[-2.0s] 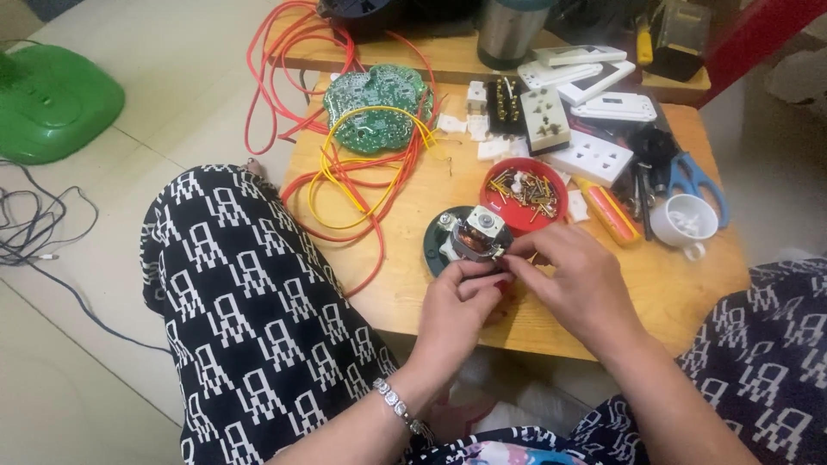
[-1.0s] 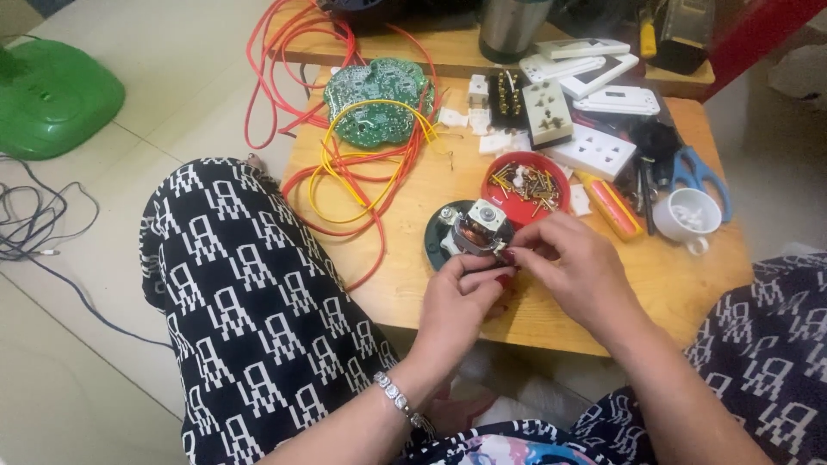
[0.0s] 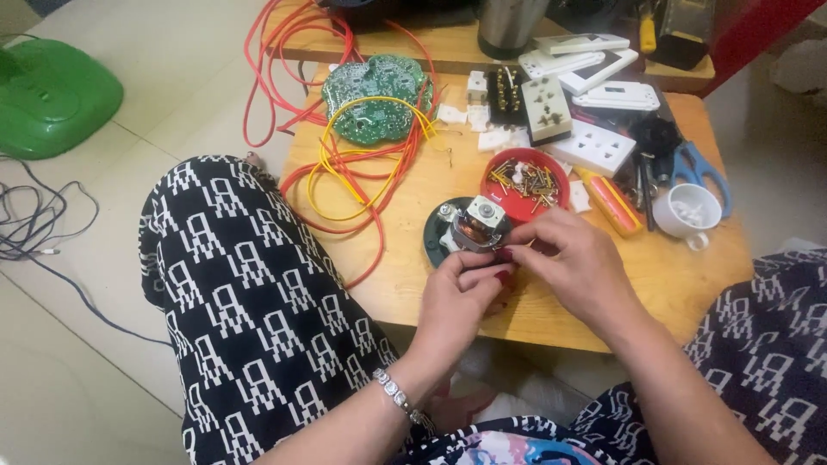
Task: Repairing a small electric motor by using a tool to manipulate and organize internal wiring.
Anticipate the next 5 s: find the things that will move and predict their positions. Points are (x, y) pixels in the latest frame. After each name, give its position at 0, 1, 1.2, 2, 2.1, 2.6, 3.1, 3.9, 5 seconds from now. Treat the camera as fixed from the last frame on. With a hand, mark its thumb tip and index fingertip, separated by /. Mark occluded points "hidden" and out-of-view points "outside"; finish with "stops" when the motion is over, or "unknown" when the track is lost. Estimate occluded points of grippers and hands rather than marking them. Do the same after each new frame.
small electric motor with round dark green base: (470, 231) (472, 229) (471, 229) (471, 229) (471, 229) (471, 237) (466, 236) (467, 232) (463, 248)
left hand: (501, 282)/(494, 257) (500, 281)/(494, 259) (502, 282)/(493, 257) (504, 279)/(495, 255) (503, 280)/(494, 257) (422, 247)/(424, 236) (418, 236)/(421, 223) (408, 231)/(415, 229) (417, 236)/(428, 265)
right hand: (512, 254)/(515, 244) (506, 256)/(512, 245) (513, 253)/(513, 242) (504, 251)/(517, 243) (506, 253)/(519, 239) (554, 221)/(560, 215) (522, 263)/(513, 277) (522, 222)/(507, 230) (518, 238)/(503, 231)

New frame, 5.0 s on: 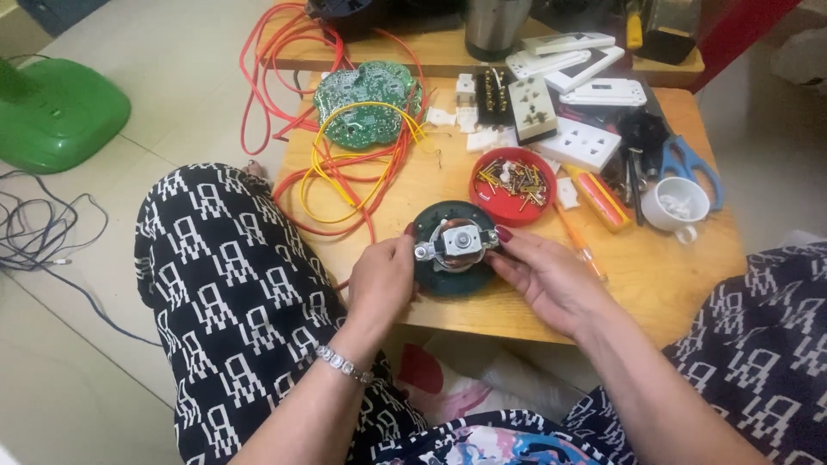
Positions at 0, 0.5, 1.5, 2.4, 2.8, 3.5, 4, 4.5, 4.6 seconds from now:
small electric motor with round dark green base: (455, 247) (456, 245) (439, 225) (438, 199) stops
thin orange tester screwdriver: (578, 243) (578, 243) hidden (577, 257) (509, 242) (502, 241) (504, 244) (505, 253) (507, 251)
left hand: (409, 236)/(421, 264) (409, 237)/(423, 264) (450, 199)/(410, 189) (458, 197)/(405, 177) (453, 186)/(405, 182) (454, 187)/(405, 186) (446, 200)/(410, 185) stops
right hand: (509, 236)/(495, 229) (512, 226)/(496, 226) (530, 197)/(496, 194) (586, 270)/(583, 244) (520, 269)/(513, 276) (517, 263)/(507, 278) (514, 264)/(499, 258) (518, 258)/(488, 272) (522, 256)/(490, 270)

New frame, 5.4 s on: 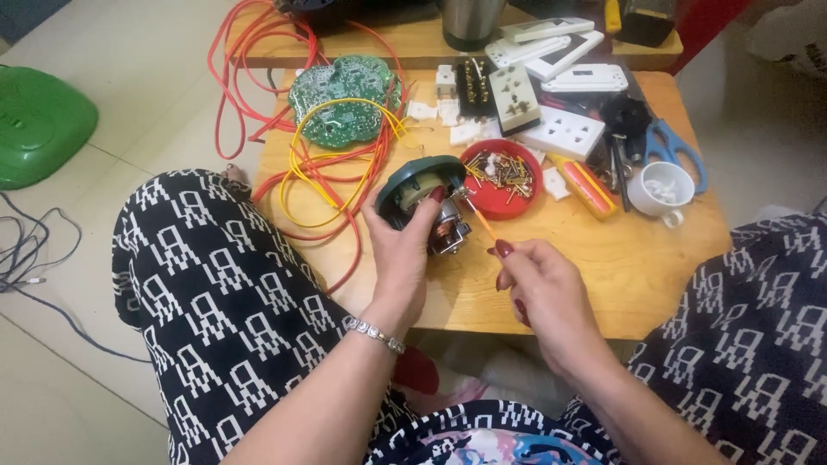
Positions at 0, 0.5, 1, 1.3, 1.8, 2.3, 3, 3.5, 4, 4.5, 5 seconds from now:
right hand: (504, 248)/(497, 259) (499, 257)/(502, 256) (496, 259)/(506, 252) (510, 245)/(495, 264) (506, 250)/(499, 266) (506, 256)/(511, 243) (503, 247)/(491, 253) (491, 243)/(505, 233) (500, 233)/(487, 234) (498, 241)/(488, 231) (496, 239)/(489, 248)

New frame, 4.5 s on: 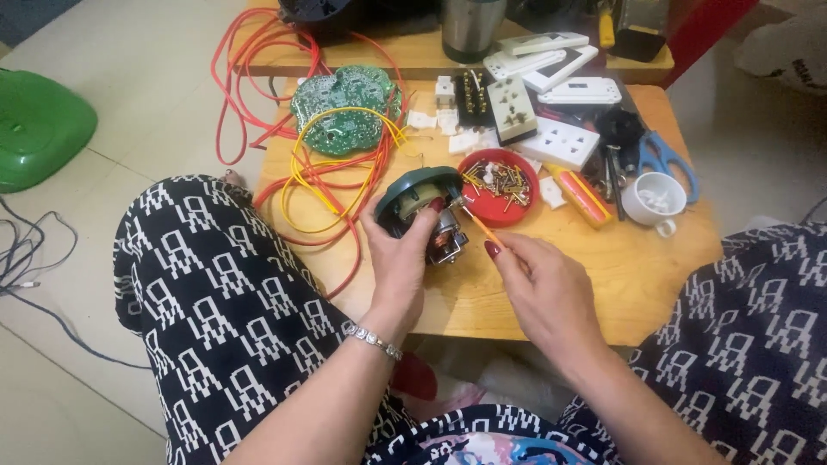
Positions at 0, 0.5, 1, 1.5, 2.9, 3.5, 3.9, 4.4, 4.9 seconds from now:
left hand: (445, 204)/(387, 193) (446, 206)/(390, 193) (431, 217)/(392, 196) (444, 206)/(385, 195) (443, 204)/(388, 197) (446, 201)/(387, 199) (429, 215)/(387, 198) (428, 215)/(388, 201) (445, 206)/(390, 202)
right hand: (499, 248)/(489, 238) (496, 246)/(490, 254) (498, 263)/(487, 234) (504, 256)/(485, 233) (496, 244)/(486, 234) (495, 258)/(488, 229) (502, 259)/(486, 236) (504, 252)/(497, 264) (484, 257)/(480, 236)

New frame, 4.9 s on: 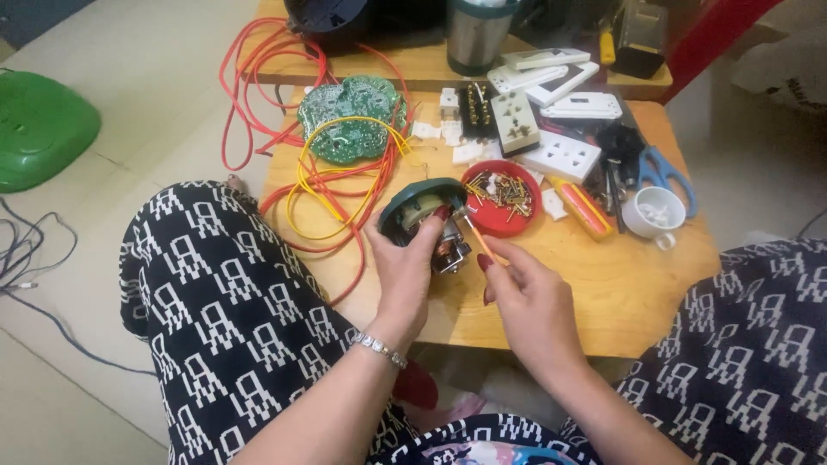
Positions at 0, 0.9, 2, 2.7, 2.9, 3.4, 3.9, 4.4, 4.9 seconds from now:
small electric motor with round dark green base: (429, 223) (430, 222) (428, 222) (427, 222) (426, 223) (447, 230) (463, 227) (457, 226) (451, 230)
thin orange tester screwdriver: (491, 253) (493, 258) (490, 255) (489, 252) (513, 252) (487, 263) (500, 252) (507, 275) (507, 302)
left hand: (451, 215)/(395, 209) (450, 211)/(393, 205) (433, 220)/(395, 205) (446, 209)/(390, 203) (447, 209)/(392, 202) (441, 202)/(411, 193) (461, 212)/(437, 178) (442, 216)/(414, 171) (500, 268)/(409, 178)
right hand: (488, 265)/(484, 245) (498, 249)/(482, 244) (500, 254)/(481, 246) (502, 254)/(496, 257) (511, 230)/(489, 246) (444, 299)/(483, 250) (480, 261)/(492, 245) (494, 225)/(480, 247) (508, 226)/(480, 252)

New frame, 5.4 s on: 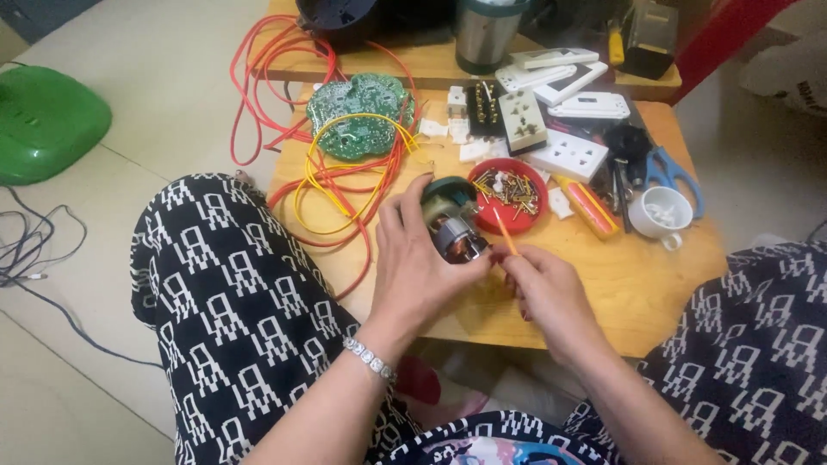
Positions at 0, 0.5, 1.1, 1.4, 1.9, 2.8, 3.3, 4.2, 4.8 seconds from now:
small electric motor with round dark green base: (452, 222) (442, 220) (438, 213) (438, 212) (437, 212) (439, 216) stops
thin orange tester screwdriver: (509, 243) (497, 247) (493, 243) (492, 241) (491, 241) (501, 248) (495, 244) (501, 249) (501, 248)
left hand: (491, 257)/(427, 172) (461, 259)/(438, 173) (464, 253)/(424, 167) stops
right hand: (504, 256)/(495, 271) (506, 273)/(499, 251) (508, 270)/(498, 247) (505, 266)/(493, 242) (506, 264)/(495, 243) (508, 269)/(510, 254) (503, 269)/(508, 253) (520, 252)/(498, 270) (521, 246)/(498, 267)

